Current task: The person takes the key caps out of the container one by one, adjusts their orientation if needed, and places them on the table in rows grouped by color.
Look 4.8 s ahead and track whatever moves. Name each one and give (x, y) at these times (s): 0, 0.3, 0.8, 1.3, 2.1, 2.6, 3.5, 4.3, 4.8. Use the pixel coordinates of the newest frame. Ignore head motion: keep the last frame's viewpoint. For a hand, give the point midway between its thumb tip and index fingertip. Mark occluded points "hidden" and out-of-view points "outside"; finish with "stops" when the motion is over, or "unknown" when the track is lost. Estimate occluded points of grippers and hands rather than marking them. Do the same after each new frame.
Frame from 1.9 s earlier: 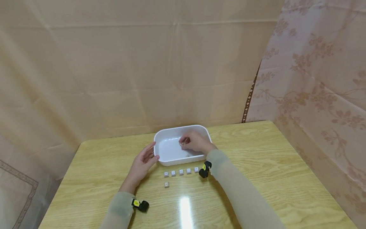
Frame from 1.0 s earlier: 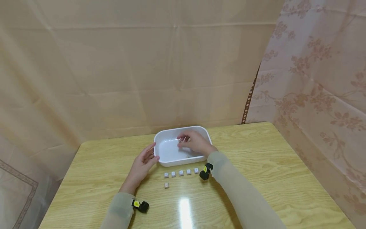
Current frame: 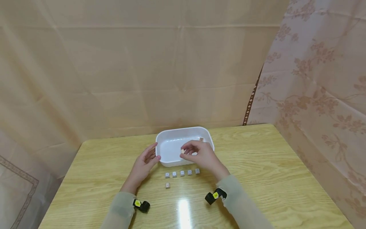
beige key cap: (182, 151) (186, 155) (192, 156) (189, 160) (177, 181) (176, 184) stops
right hand: (181, 153) (184, 156) (192, 157) (188, 162) (176, 182) (175, 184) (175, 185) (175, 185) (177, 180)

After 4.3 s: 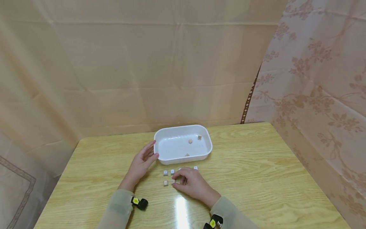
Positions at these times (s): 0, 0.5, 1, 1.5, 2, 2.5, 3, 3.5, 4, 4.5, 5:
right hand: (173, 183) (175, 178) (186, 149) (187, 133) (187, 138) (186, 141) (184, 143) (184, 143) (186, 142) (183, 143) (183, 143)

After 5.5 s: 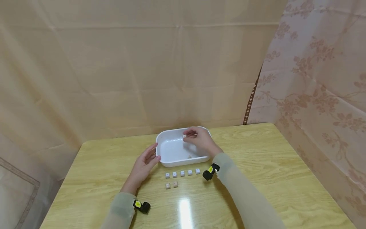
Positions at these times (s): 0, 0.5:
beige key cap: (185, 136) (184, 145)
right hand: (184, 137) (183, 146)

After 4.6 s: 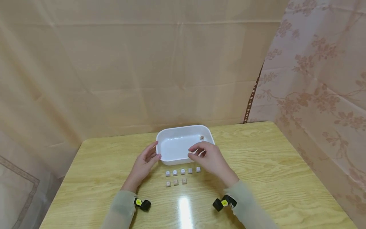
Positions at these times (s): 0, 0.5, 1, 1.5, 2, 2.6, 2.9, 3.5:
beige key cap: (202, 137) hidden hidden hidden (188, 141) (186, 143) (185, 142) (186, 137)
right hand: (189, 154) (187, 139) (190, 139) (182, 141) (186, 142) (185, 145) (183, 144) (184, 138)

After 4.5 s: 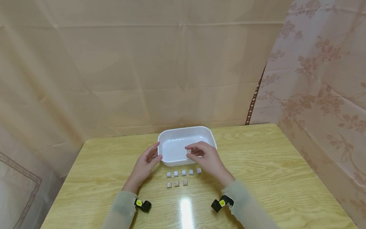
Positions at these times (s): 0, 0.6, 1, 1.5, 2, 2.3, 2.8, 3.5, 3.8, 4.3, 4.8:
beige key cap: (189, 151) (189, 157) (192, 165) (194, 176) (191, 181) stops
right hand: (186, 152) (188, 159) (191, 166) (193, 178) (190, 182) (191, 182) (191, 183) (192, 182) (193, 180) (196, 159) (189, 147)

